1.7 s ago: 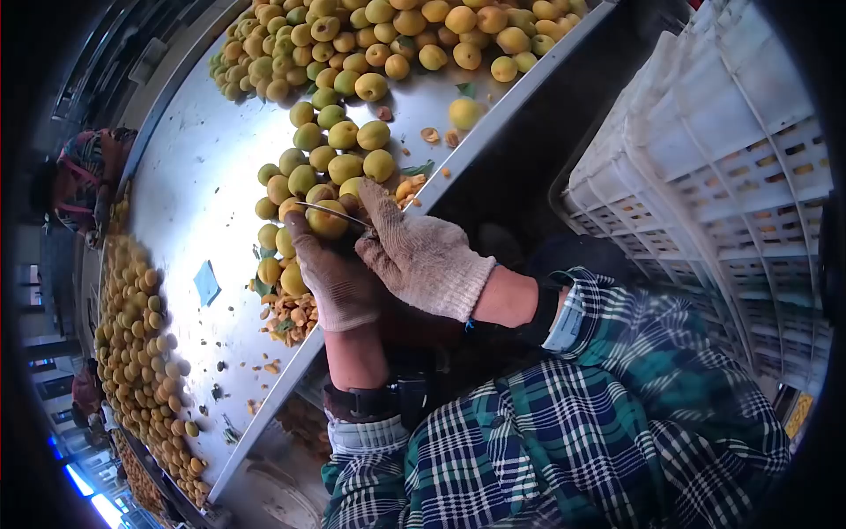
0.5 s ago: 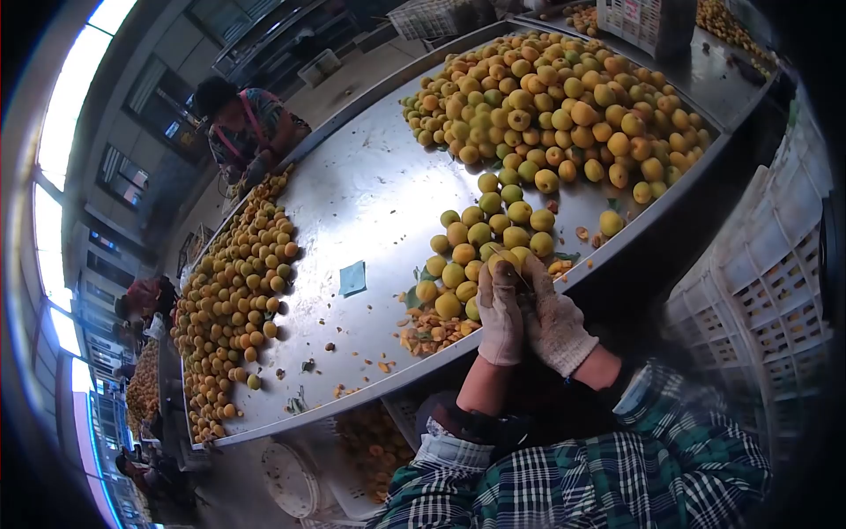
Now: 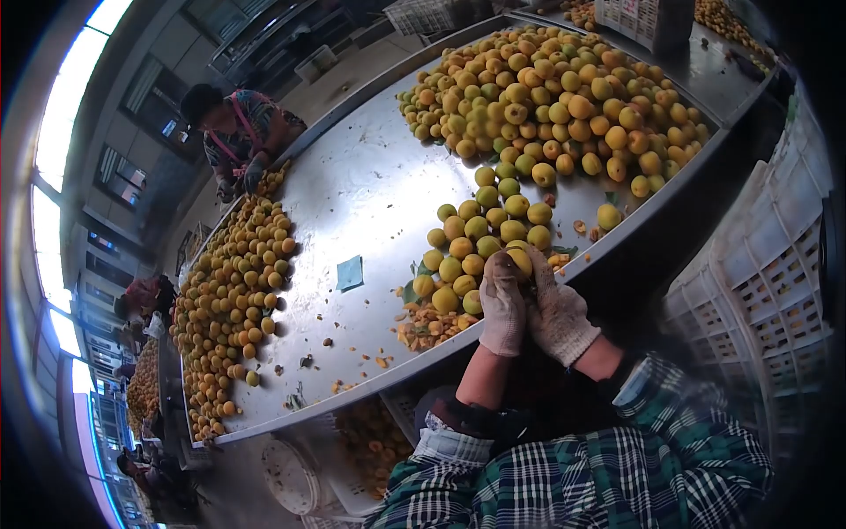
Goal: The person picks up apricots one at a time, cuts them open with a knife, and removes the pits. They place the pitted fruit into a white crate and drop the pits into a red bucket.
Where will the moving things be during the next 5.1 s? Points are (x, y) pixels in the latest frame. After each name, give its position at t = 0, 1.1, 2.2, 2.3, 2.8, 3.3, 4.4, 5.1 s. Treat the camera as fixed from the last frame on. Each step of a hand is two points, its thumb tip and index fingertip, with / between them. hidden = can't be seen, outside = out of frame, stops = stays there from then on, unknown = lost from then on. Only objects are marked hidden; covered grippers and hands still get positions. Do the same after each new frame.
red-handled curved knife: hidden hidden hidden hidden (561, 276) (541, 287) (647, 221) (629, 226)
yellow apricot: (517, 263) (547, 273) (552, 269) (549, 267) (549, 263) (524, 263) (558, 297) (566, 308)
left hand: (504, 260)/(515, 252) (566, 279)/(545, 258) (558, 280)/(551, 256) (551, 273)/(548, 254) (536, 260)/(537, 250) (500, 254)/(509, 233) (568, 293)/(570, 264) (567, 285)/(562, 269)
right hand: (519, 295)/(536, 247) (536, 285)/(547, 266) (549, 280)/(546, 259) (548, 277)/(547, 255) (539, 279)/(540, 240) (532, 284)/(529, 249) (653, 194)/(626, 188) (613, 224)/(598, 226)

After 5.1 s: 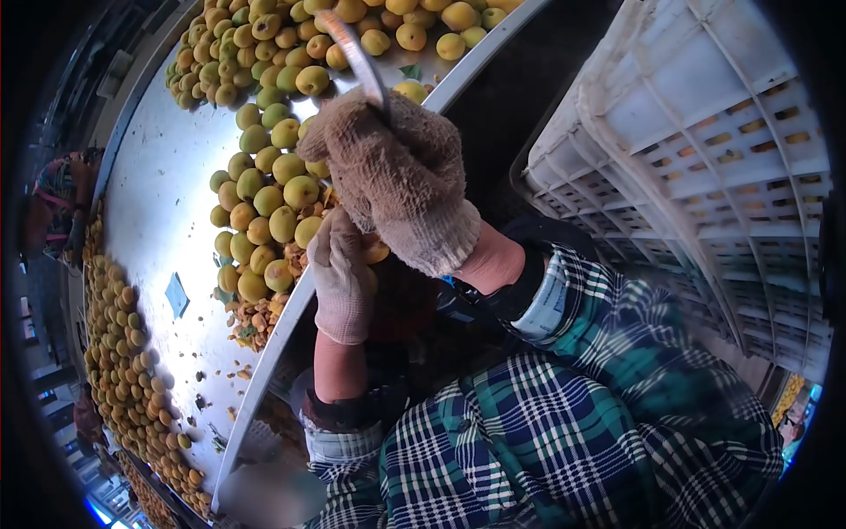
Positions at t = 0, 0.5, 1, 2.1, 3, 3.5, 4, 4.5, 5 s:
red-handled curved knife: (381, 116) (351, 115) (403, 116) (423, 113) (518, 62) (488, 81) (462, 91) (437, 96) (330, 209)
yellow apricot: (371, 254) (376, 256) (373, 256) (297, 245) (280, 183) (284, 119) (289, 113) (296, 105) (311, 303)
yellow-orange apricot: (338, 57) (338, 57) (338, 57) (338, 57) (338, 57) (338, 57) (326, 59) (308, 62) (294, 225)
left hand: (358, 225)/(347, 202) (355, 227)/(352, 210) (344, 218)/(371, 229) (294, 232)/(270, 202) (264, 146)/(274, 131) (306, 109)/(292, 98) (335, 58)/(319, 56) (299, 63)/(315, 74) (278, 265)/(306, 253)
right hand: (338, 129)/(319, 145) (328, 135)/(312, 151) (403, 66)/(364, 109) (426, 73)/(419, 85) (524, 24)/(514, 36) (488, 47)/(470, 52) (454, 59)/(438, 67) (424, 57)/(404, 58) (300, 261)/(292, 239)

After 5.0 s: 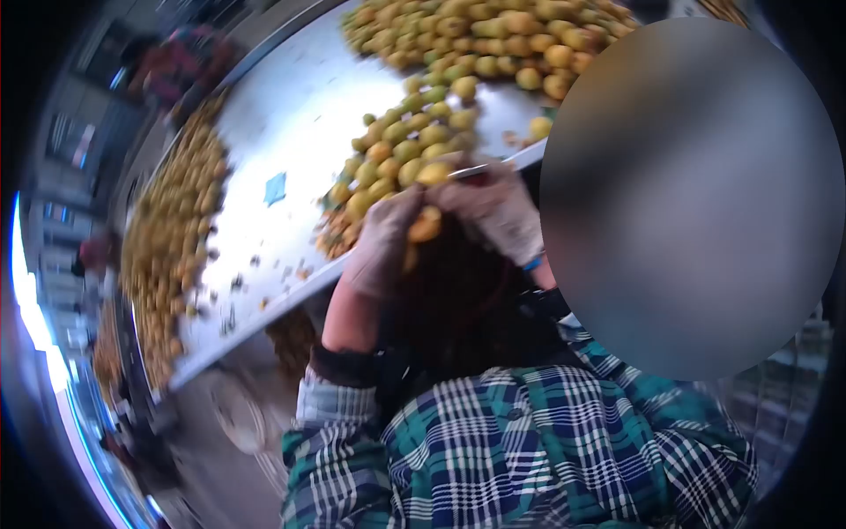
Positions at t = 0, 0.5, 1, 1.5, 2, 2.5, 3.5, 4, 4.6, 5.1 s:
red-handled curved knife: (476, 171) (483, 189) (488, 205) (439, 241) (456, 222) (435, 239) (433, 231) (447, 208) (436, 218) (438, 218)
yellow apricot: (422, 230) (324, 381) hidden hidden hidden hidden hidden hidden hidden hidden
yellow-orange apricot: (435, 175) (449, 181) (461, 186) (401, 254) (423, 235) (405, 232) (398, 234) hidden hidden hidden
left hand: (419, 189)/(435, 196) (309, 363)/(319, 366) (260, 314)/(268, 308) (323, 256)/(354, 235) (402, 211)/(453, 215) (377, 211)/(417, 196) (381, 214)/(409, 212) (398, 197)/(417, 200) (383, 209)/(405, 210) (382, 210)/(407, 212)
right hand: (440, 191)/(437, 178) (501, 165)/(497, 187) (466, 169)/(469, 186) (408, 258)/(420, 257) (434, 256)/(441, 217) (434, 245)/(431, 191) (427, 244)/(449, 187) (430, 226)/(428, 205) (421, 239)/(414, 222) (421, 239)/(417, 220)

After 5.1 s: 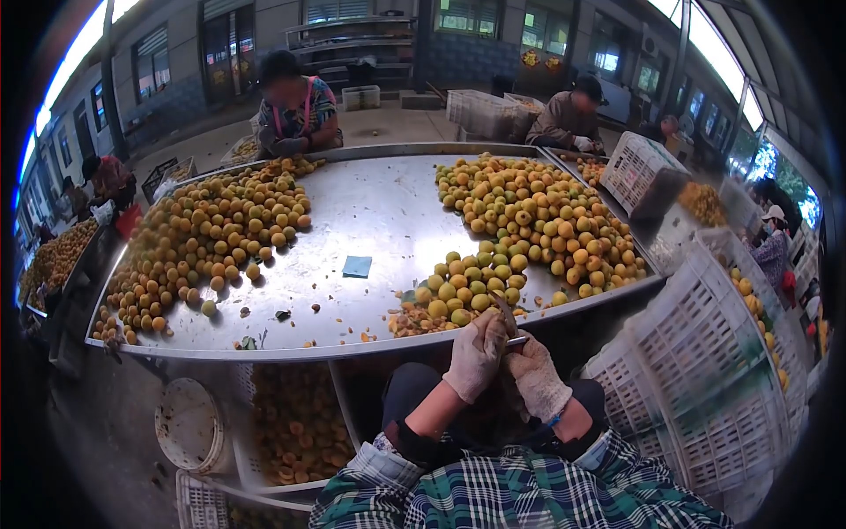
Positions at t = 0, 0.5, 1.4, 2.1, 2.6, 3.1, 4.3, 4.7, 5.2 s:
red-handled curved knife: (517, 341) (517, 341) (511, 340) (531, 340) (520, 325) (522, 323) (534, 334) (533, 339) (532, 344)
yellow-orange apricot: hidden hidden (482, 321) (503, 318) (517, 308) (512, 298) (535, 319) (543, 331) (535, 336)
left hand: (502, 318)/(507, 328) (503, 319)/(506, 324) (463, 295)/(492, 295) (486, 298)/(509, 295) (524, 303)/(522, 297) (517, 288)/(516, 294) (546, 312)/(534, 312) (560, 339)/(554, 324) (553, 346)/(548, 327)
right hand: (500, 354)/(498, 341) (500, 352)/(497, 337) (503, 349)/(522, 309) (522, 354)/(541, 319) (517, 339)/(528, 318) (515, 340)/(532, 308) (534, 345)/(541, 333) (541, 336)/(539, 336) (531, 350)/(530, 350)

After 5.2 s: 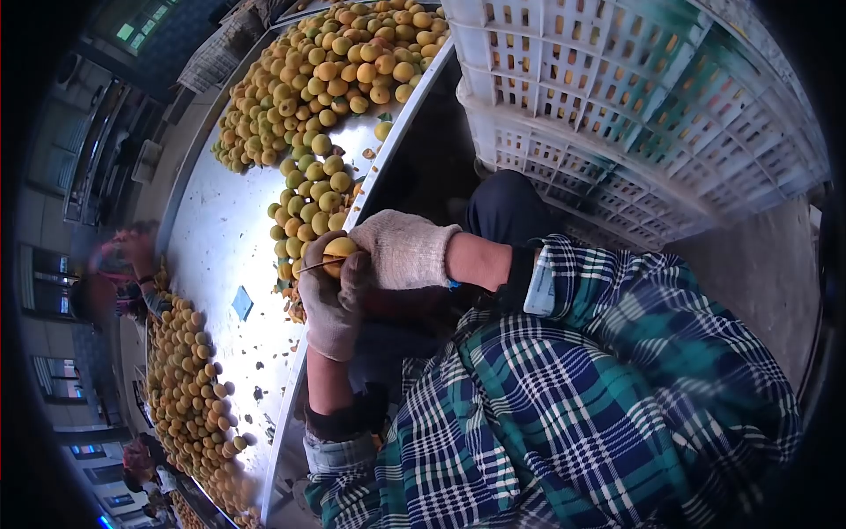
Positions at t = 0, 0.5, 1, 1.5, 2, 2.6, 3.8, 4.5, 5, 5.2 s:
red-handled curved knife: (354, 257) (372, 216) (346, 207) (315, 233) (314, 129) (327, 150) (341, 181) (352, 181) (380, 131) (413, 112)
yellow-orange apricot: (341, 257) (315, 256) (313, 238) (305, 243) (332, 211) (359, 231) (284, 311) hidden hidden hidden
left hand: (360, 255)/(342, 233) (336, 254)/(305, 239) (300, 241)/(306, 224) (300, 229)/(293, 214) (305, 193)/(336, 192) (331, 210)/(361, 222) (261, 302)/(281, 291) (305, 436)/(317, 432) (249, 379)/(261, 371) (212, 259)/(230, 266)
right hand: (357, 269)/(363, 259) (351, 251)/(354, 238) (315, 222)/(335, 240) (304, 244)/(281, 217) (296, 121)/(287, 131) (312, 147)/(308, 166) (318, 168)/(320, 174) (327, 171)/(333, 176) (364, 110)/(368, 117) (405, 93)/(407, 104)

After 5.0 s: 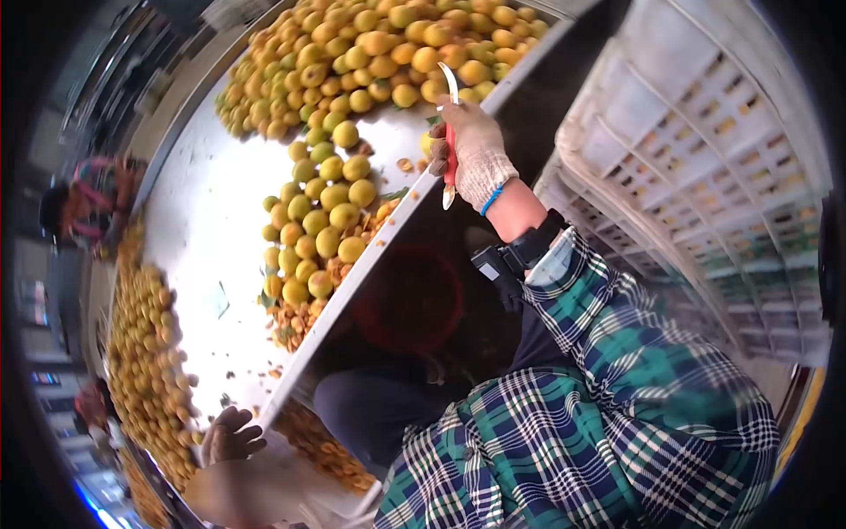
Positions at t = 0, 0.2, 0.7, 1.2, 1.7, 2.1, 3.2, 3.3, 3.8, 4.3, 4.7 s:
red-handled curved knife: (452, 135) (498, 123) (492, 103) (448, 106) (366, 185) (345, 196) (354, 223) (357, 220) (357, 221) (344, 218) (341, 221)
yellow-green apricot: (345, 134) (345, 134) (351, 132) (358, 138) (339, 218) (330, 222) (321, 221) (323, 219) (320, 216) stops
left hand: (217, 424)/(232, 411) (185, 256)/(209, 268) (363, 127)/(355, 115) (369, 124)/(353, 118) (315, 202)/(338, 183) (303, 196)/(323, 185) (276, 206)/(309, 187) (276, 203)/(311, 184) (280, 195)/(308, 183) (303, 193)/(304, 186) (291, 197)/(311, 191)
right hand: (441, 102)/(440, 112) (496, 98)/(493, 112) (481, 91)/(475, 92) (437, 102)/(427, 109) (367, 199)/(363, 165) (348, 207)/(342, 172) (335, 232)/(343, 203) (348, 232)/(359, 189) (348, 234)/(361, 191) (339, 231)/(348, 195) (333, 238)/(343, 189)

